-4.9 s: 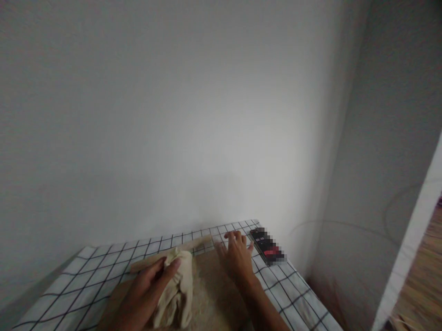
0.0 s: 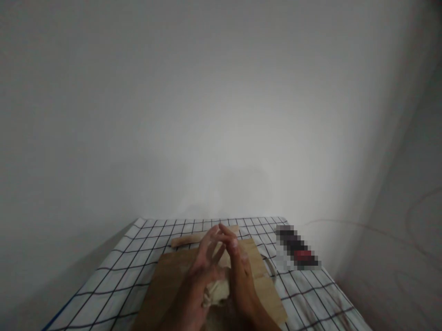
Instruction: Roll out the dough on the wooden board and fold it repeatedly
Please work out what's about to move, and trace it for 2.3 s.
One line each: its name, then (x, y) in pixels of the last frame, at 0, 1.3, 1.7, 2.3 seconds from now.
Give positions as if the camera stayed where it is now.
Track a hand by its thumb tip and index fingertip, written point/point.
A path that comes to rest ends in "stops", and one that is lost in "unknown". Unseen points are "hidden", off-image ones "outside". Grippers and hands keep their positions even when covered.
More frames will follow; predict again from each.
pale lump of dough: (219, 285) (209, 290) (201, 284) hidden
right hand: (235, 243)/(217, 235) (217, 250)/(218, 225) (221, 254)/(212, 236) (246, 237)/(226, 233)

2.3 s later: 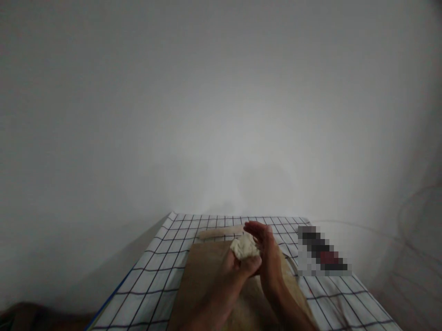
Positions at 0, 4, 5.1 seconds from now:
pale lump of dough: hidden (221, 270) (234, 263)
right hand: (268, 231)/(249, 227) (227, 264)/(226, 240) (231, 265)/(228, 244)

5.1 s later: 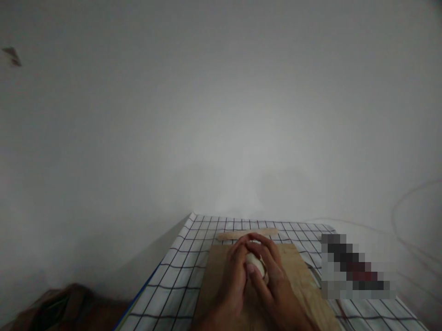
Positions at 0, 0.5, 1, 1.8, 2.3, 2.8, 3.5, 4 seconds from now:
pale lump of dough: (255, 267) (257, 272) (261, 274) (266, 289) hidden hidden hidden (266, 267)
left hand: (252, 245)/(258, 242) (258, 243)/(267, 252) (259, 243)/(263, 244) (269, 261)/(267, 255) unknown
right hand: (252, 268)/(248, 247) (261, 258)/(260, 230) (274, 245)/(257, 233) (281, 244)/(269, 229) (257, 262)/(244, 259) (253, 255)/(255, 230) unknown

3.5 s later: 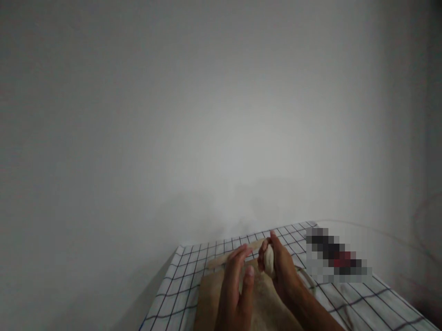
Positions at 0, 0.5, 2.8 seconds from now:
left hand: (250, 270)/(252, 254) (265, 277)/(264, 276) (260, 270)/(263, 264)

